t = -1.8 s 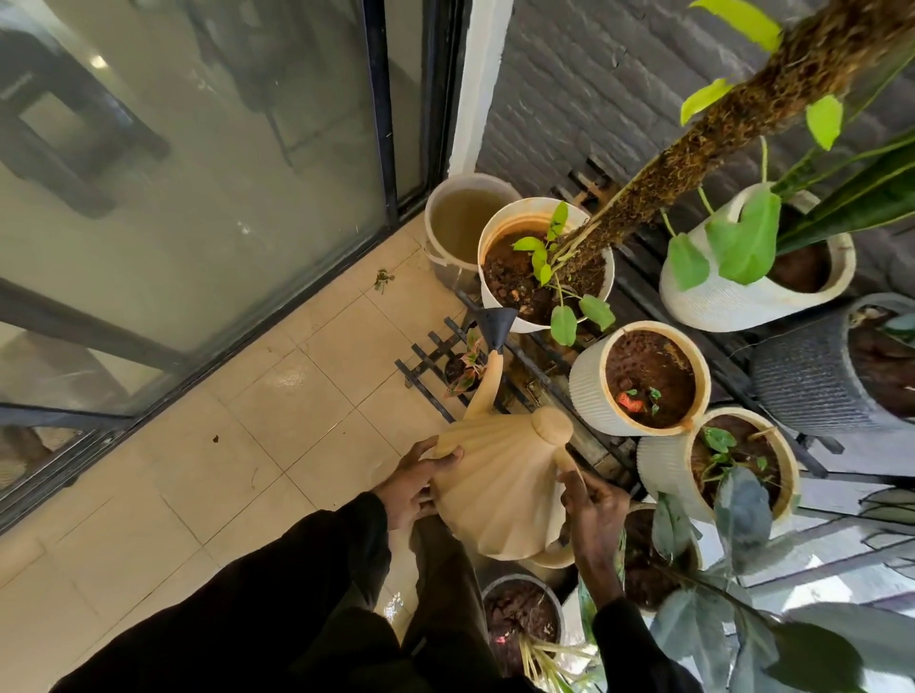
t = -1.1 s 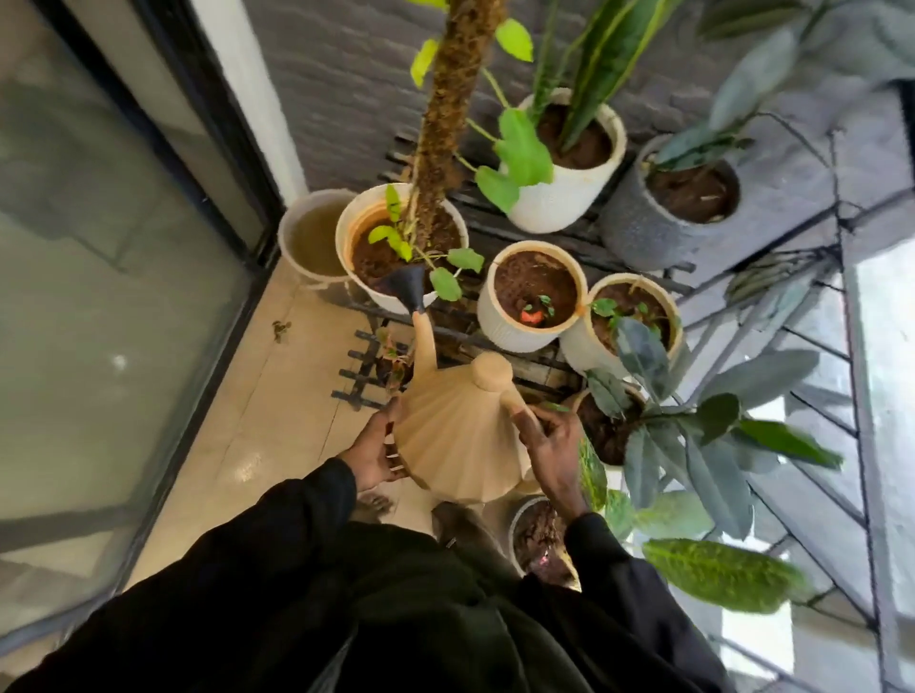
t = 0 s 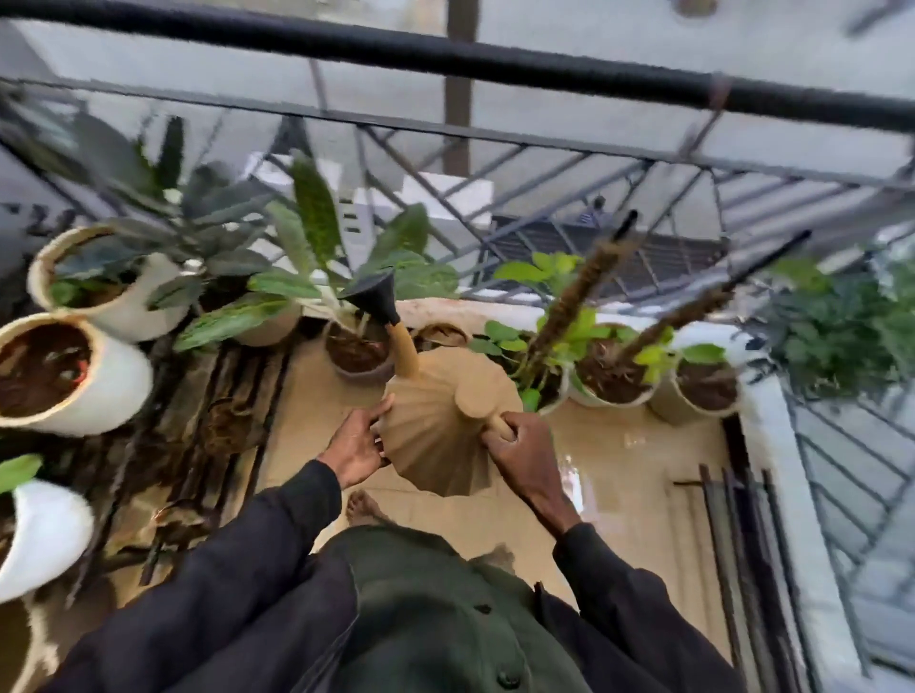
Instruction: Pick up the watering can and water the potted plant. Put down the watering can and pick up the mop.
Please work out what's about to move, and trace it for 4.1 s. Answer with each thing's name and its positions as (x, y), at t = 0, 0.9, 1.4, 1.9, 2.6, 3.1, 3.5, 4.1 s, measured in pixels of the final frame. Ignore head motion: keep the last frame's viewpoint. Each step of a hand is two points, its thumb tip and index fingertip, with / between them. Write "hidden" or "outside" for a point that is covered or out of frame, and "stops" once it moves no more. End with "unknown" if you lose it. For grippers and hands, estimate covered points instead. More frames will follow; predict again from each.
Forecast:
beige watering can: (446, 419) (808, 573) (869, 615) (805, 609) (783, 597) stops
left hand: (397, 403)/(405, 410) (839, 532)/(799, 523) outside/(863, 573) (839, 584)/(808, 579) (808, 575)/(778, 564) (883, 592)/(872, 598) outside outside
right hand: (482, 435)/(495, 450) (910, 634)/outside outside (863, 644)/(858, 652) (825, 627)/(816, 629) outside outside outside

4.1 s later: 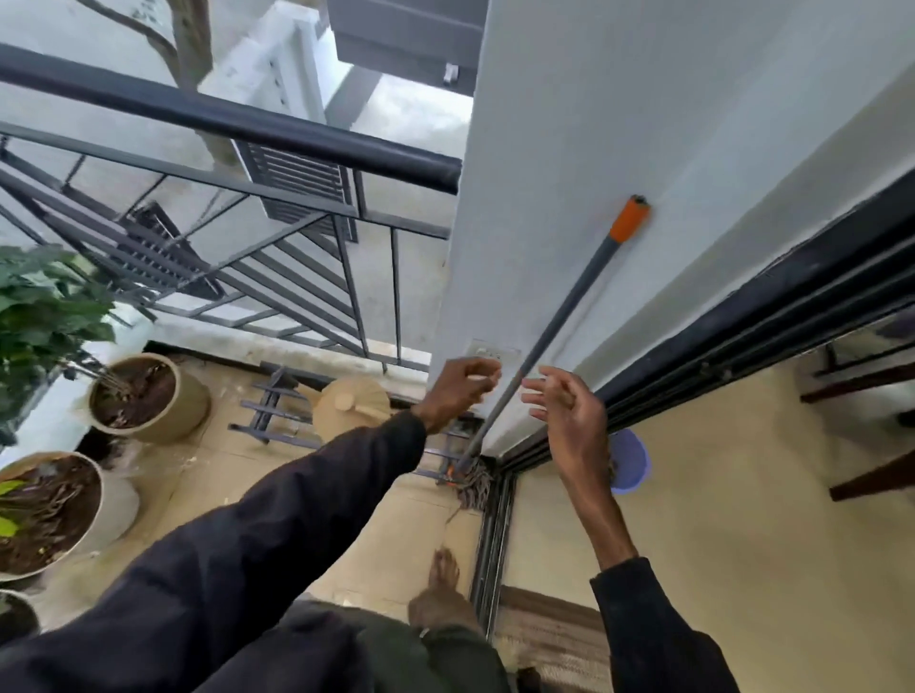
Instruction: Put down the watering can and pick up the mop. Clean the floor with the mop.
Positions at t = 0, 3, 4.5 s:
grey and orange string mop: (546, 340) (189, 473) (72, 427)
left hand: (494, 384)/(496, 375) (183, 490)/(192, 470) (63, 444)/(78, 418)
right hand: (550, 375)/(536, 369) (90, 410)/(86, 443) outside

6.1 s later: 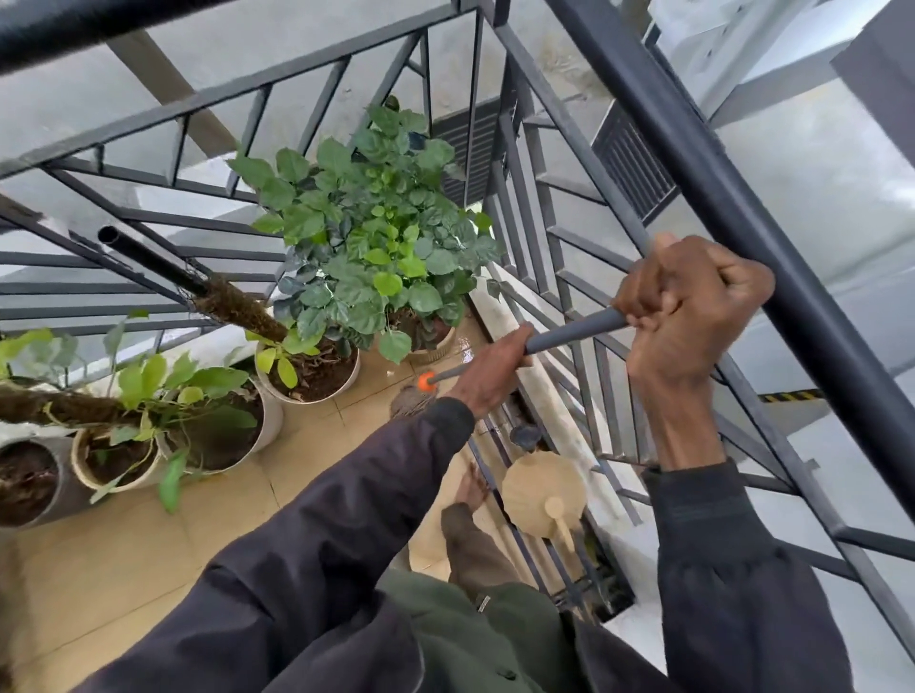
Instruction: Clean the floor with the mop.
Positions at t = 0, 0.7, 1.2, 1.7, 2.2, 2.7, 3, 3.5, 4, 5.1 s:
grey and orange string mop: (522, 346) (534, 293) (522, 324) (508, 365) (553, 295) (538, 338) (508, 363) (545, 302) (525, 318) (361, 426)
left hand: (505, 362)/(527, 353) (533, 308)/(536, 311) (520, 334)/(523, 338) (511, 372)/(511, 370) (548, 311)/(554, 310) (522, 356)/(541, 352) (504, 375)/(516, 373) (533, 318)/(552, 311) (518, 334)/(532, 333) (387, 425)/(397, 417)
right hand: (646, 243)/(662, 297) (598, 225)/(602, 251) (616, 222)/(628, 260) (626, 265)/(646, 304) (641, 225)/(658, 249) (649, 249)/(672, 275) (620, 289)/(643, 310) (648, 236)/(665, 261) (622, 242)/(628, 274) (426, 353)/(436, 400)

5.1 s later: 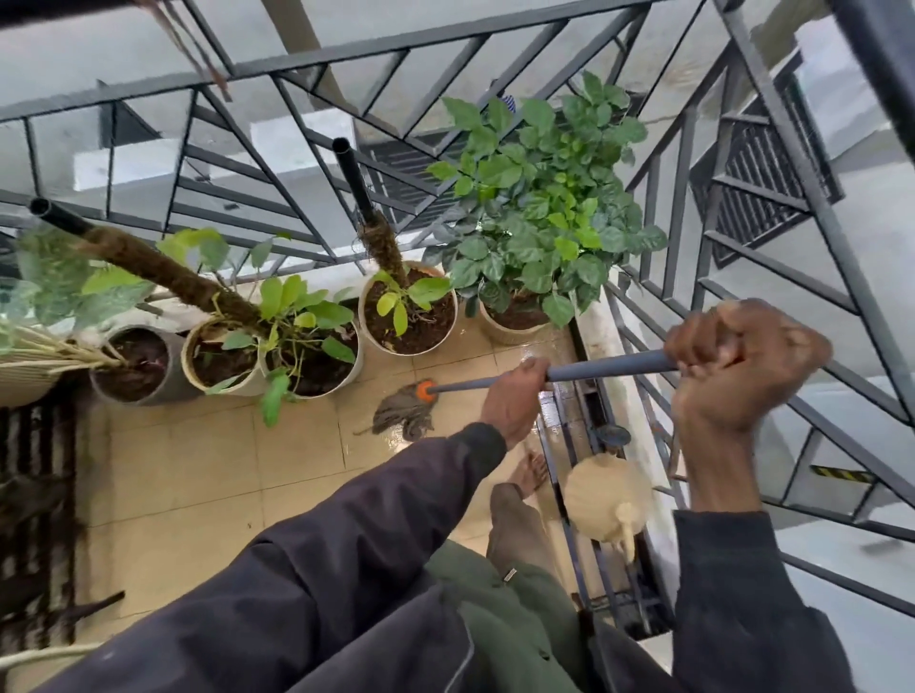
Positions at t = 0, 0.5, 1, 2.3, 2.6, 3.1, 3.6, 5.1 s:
grey and orange string mop: (543, 374) (528, 333) (524, 359) (534, 303) (515, 347) (544, 339) (531, 286) (517, 293)
left hand: (529, 385)/(540, 380) (521, 339)/(536, 339) (518, 367)/(529, 364) (523, 316)/(535, 313) (506, 358)/(519, 351) (529, 350)/(544, 342) (540, 300)/(538, 297) (531, 302)/(529, 303)
right hand: (714, 305)/(729, 351) (617, 327)/(625, 363) (656, 283)/(665, 317) (646, 218)/(653, 246) (639, 268)/(647, 299) (688, 256)/(697, 301) (627, 217)/(625, 248) (599, 248)/(601, 275)

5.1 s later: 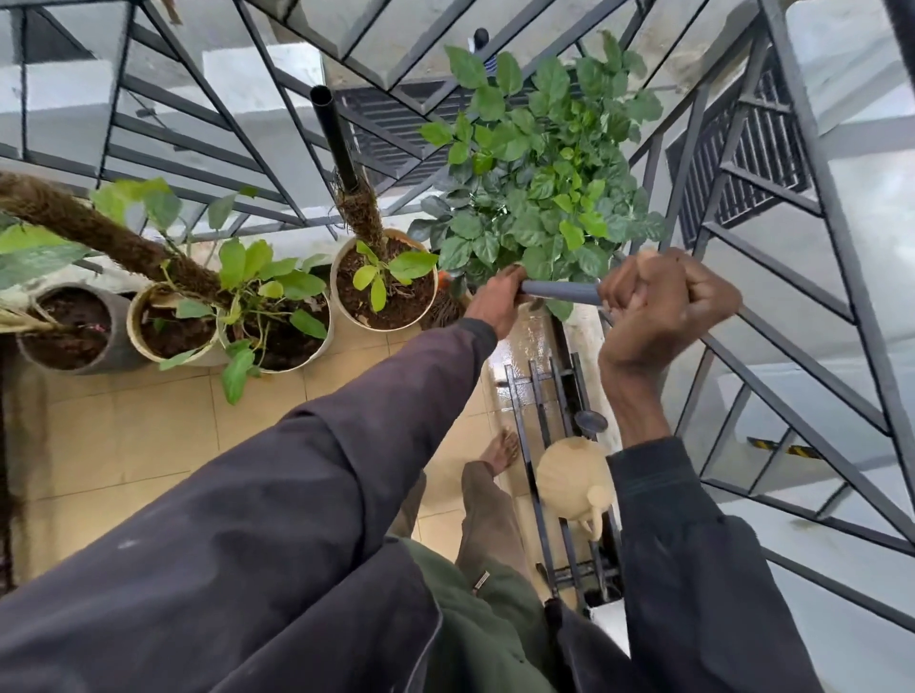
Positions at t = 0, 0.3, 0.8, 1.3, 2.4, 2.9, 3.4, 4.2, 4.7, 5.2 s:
grey and orange string mop: (520, 287) (516, 269) (486, 353) (499, 369) (486, 325) (508, 330) (535, 266) (388, 416) (324, 364) (293, 358)
left hand: (526, 293)/(525, 293) (518, 281)/(521, 273) (486, 356)/(486, 350) (489, 376)/(497, 370) (492, 329)/(492, 320) (503, 334)/(514, 314) (533, 290)/(532, 271) (386, 415)/(401, 391) (358, 350)/(371, 335) (339, 346)/(346, 339)
right hand: (630, 253)/(636, 287) (639, 175)/(629, 200) (637, 270)/(644, 299) (673, 302)/(684, 349) (627, 215)/(636, 249) (695, 232)/(704, 274) (689, 181)/(706, 212) (504, 357)/(518, 389) (355, 319)/(398, 371) (299, 285)/(263, 334)

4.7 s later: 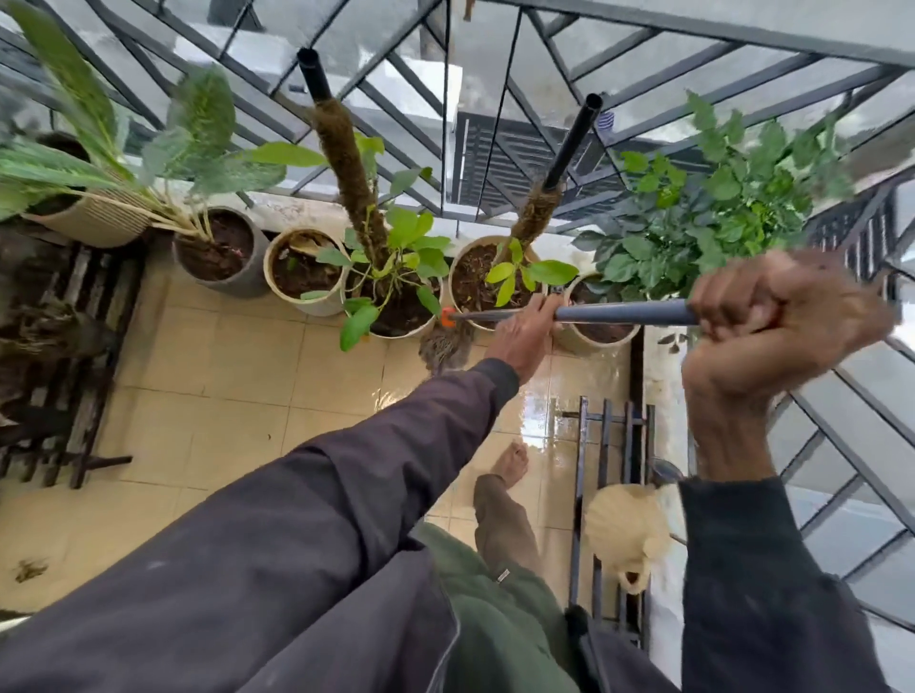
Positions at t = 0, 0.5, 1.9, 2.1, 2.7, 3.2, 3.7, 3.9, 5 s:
grey and orange string mop: (558, 313) (510, 305) (507, 298) (513, 308) (443, 376) (502, 299) (476, 313) (469, 342) (491, 364)
left hand: (542, 320)/(550, 312) (508, 315)/(515, 311) (508, 311)/(512, 307) (512, 313)/(517, 313) (442, 377)/(452, 366) (508, 311)/(514, 303) (485, 321)/(489, 319) (477, 345)/(483, 344) (476, 373)/(492, 364)
right hand: (751, 254)/(750, 309) (633, 230)/(618, 256) (617, 243)/(603, 270) (636, 248)/(621, 267) (575, 329)/(585, 361) (639, 207)/(632, 253) (558, 258)/(544, 292) (585, 271)/(595, 296) unknown

